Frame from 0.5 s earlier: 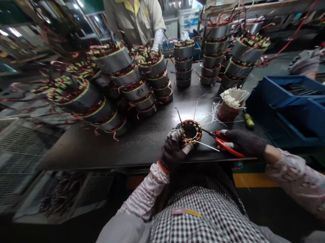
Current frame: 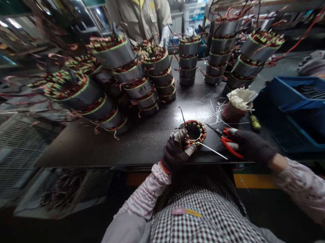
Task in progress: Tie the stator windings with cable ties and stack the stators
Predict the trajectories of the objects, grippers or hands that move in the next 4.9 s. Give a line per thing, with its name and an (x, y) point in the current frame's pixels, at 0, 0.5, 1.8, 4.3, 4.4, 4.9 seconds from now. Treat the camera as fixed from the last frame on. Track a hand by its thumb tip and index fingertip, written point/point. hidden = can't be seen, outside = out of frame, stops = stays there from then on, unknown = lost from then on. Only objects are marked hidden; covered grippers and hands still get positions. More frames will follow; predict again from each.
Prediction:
red-handled scissors: (225, 150) (223, 154) (215, 132) (238, 134) stops
copper-wound stator: (193, 134) (195, 134) (280, 20) (274, 23) stops
copper-wound stator: (156, 59) (156, 59) hidden hidden hidden (135, 88)
copper-wound stator: (161, 77) (161, 77) hidden (166, 96) (167, 97) (143, 100)
stack of copper-wound stators: (166, 92) (166, 92) hidden (171, 111) (170, 112) (150, 113)
left hand: (193, 145)/(185, 131) (190, 146)/(183, 132) (270, 29)/(272, 21) unknown

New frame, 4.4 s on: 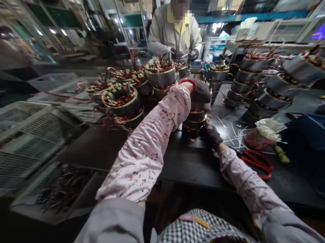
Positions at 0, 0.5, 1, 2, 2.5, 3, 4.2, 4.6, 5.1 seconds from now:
copper-wound stator: hidden (182, 103) (239, 131) (232, 155) (233, 153) (232, 157) (239, 158) (236, 155) (231, 155)
copper-wound stator: (196, 115) (179, 116) (176, 116) stops
stack of copper-wound stators: (194, 128) (180, 127) (180, 129) (180, 132) stops
white cable tie: hidden hidden hidden hidden (292, 137) (245, 180) (241, 169) (235, 164) hidden
right hand: (202, 118)/(199, 121) (183, 143)/(181, 131) (227, 144)/(225, 137) (262, 143)/(253, 144) (300, 134)/(295, 136) (262, 214)/(264, 204) (245, 168)/(240, 167) (237, 164)/(234, 163) (247, 152)/(244, 153)

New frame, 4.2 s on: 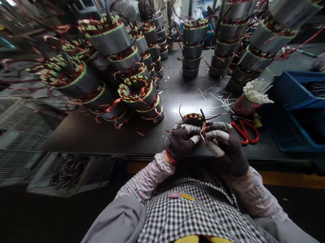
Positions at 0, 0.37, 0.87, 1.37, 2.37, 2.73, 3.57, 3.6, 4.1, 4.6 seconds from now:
copper-wound stator: (193, 126) (193, 123) (195, 125) (196, 128) (197, 126) (198, 125) (197, 124) (198, 123) stops
white cable tie: (203, 137) (200, 133) hidden hidden (213, 104) stops
white cable tie: hidden hidden hidden hidden hidden (204, 139) (205, 132) (205, 132) hidden hidden
left hand: (199, 134)/(202, 133) (199, 134)/(202, 132) (204, 138)/(204, 135) (185, 139)/(192, 134) (199, 135)/(203, 132) (200, 131)/(200, 125) (201, 133)/(202, 133) (201, 133)/(202, 133) (203, 134)/(204, 131) (199, 133)/(199, 127)
right hand: (205, 136)/(201, 135) (201, 133)/(199, 133) (206, 119)/(207, 121) (197, 129)/(202, 119) unknown

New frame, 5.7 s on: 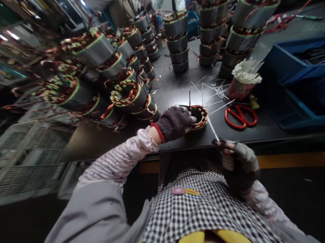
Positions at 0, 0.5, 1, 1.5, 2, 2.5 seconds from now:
white cable tie: (213, 130) (203, 139) (204, 140) (203, 132) (202, 130) (202, 127)
left hand: (190, 131)/(193, 124) (193, 127)/(196, 121) (194, 124)/(203, 115) (194, 124)/(198, 119) (198, 126)/(201, 126) (199, 127)/(202, 125)
right hand: (218, 153)/(217, 144) (209, 160)/(207, 153) (207, 160)/(205, 154) (206, 133)/(206, 131) (203, 129)/(202, 128) (201, 128)/(200, 128)

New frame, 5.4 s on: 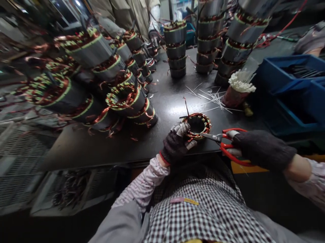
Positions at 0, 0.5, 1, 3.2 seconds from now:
red-handled scissors: (230, 143) (221, 120) (220, 120) (229, 119)
copper-wound stator: (197, 128) (191, 94) stops
copper-wound stator: (126, 99) (126, 99) (133, 106) (194, 126)
left hand: (194, 141)/(187, 127) (178, 108)/(166, 92) (151, 118)/(137, 110) (195, 135)/(194, 124)
right hand: (223, 147)/(222, 139) (219, 118)/(220, 115) (220, 118)/(221, 117) (217, 171)/(215, 167)

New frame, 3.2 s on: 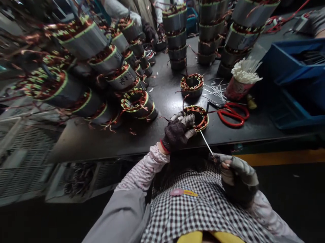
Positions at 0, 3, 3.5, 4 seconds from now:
white cable tie: (207, 143) (196, 99) stops
white cable tie: hidden (254, 75) (207, 145) (209, 146)
left hand: (195, 130)/(194, 118) (194, 132)/(198, 131) (192, 129)/(194, 123) (194, 131)/(194, 118)
right hand: (216, 164)/(214, 161) (255, 77)/(256, 77) (216, 163)/(213, 162) (220, 160)/(218, 160)

